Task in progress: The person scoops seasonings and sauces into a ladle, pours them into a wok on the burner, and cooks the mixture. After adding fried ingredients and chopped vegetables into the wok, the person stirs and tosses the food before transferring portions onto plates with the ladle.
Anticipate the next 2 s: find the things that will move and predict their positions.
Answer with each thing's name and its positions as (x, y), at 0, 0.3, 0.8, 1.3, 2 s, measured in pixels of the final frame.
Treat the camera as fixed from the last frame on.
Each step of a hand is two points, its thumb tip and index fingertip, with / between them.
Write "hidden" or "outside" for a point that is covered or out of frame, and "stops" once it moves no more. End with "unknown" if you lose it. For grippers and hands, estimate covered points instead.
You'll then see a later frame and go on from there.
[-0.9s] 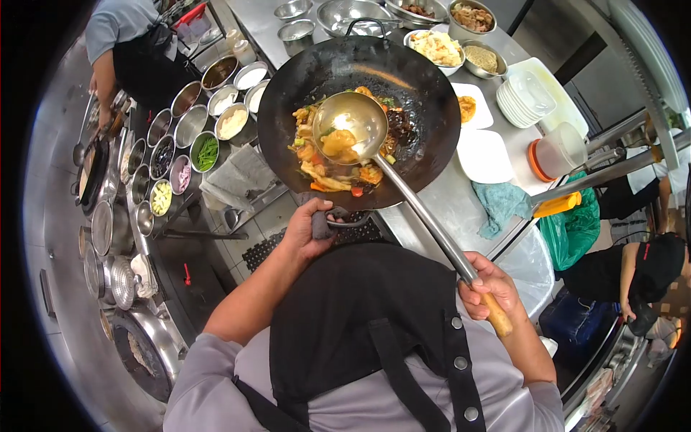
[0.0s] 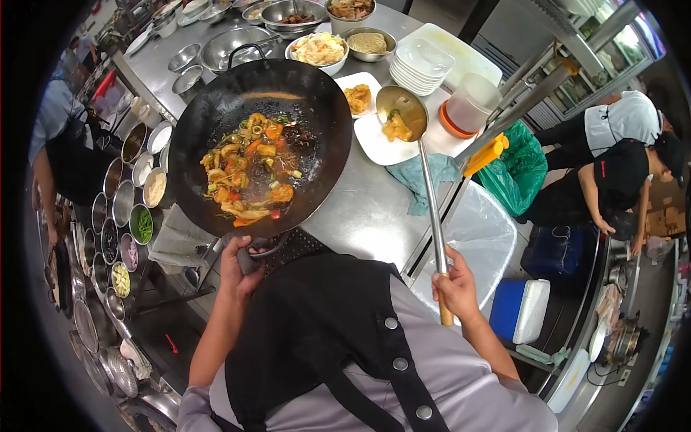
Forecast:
black wok with stir-fry: (261, 148) (262, 148) (257, 150) (244, 156) (242, 156)
long metal ladle with wooden handle: (426, 184) (440, 181) (441, 179) (320, 172) (289, 183)
small portion of orange stir-fried food: (396, 129) (383, 135) stops
right hand: (436, 275)/(442, 243) (440, 274)/(448, 244) (458, 270)/(461, 241) (396, 271)/(385, 230) (369, 246)/(352, 222)

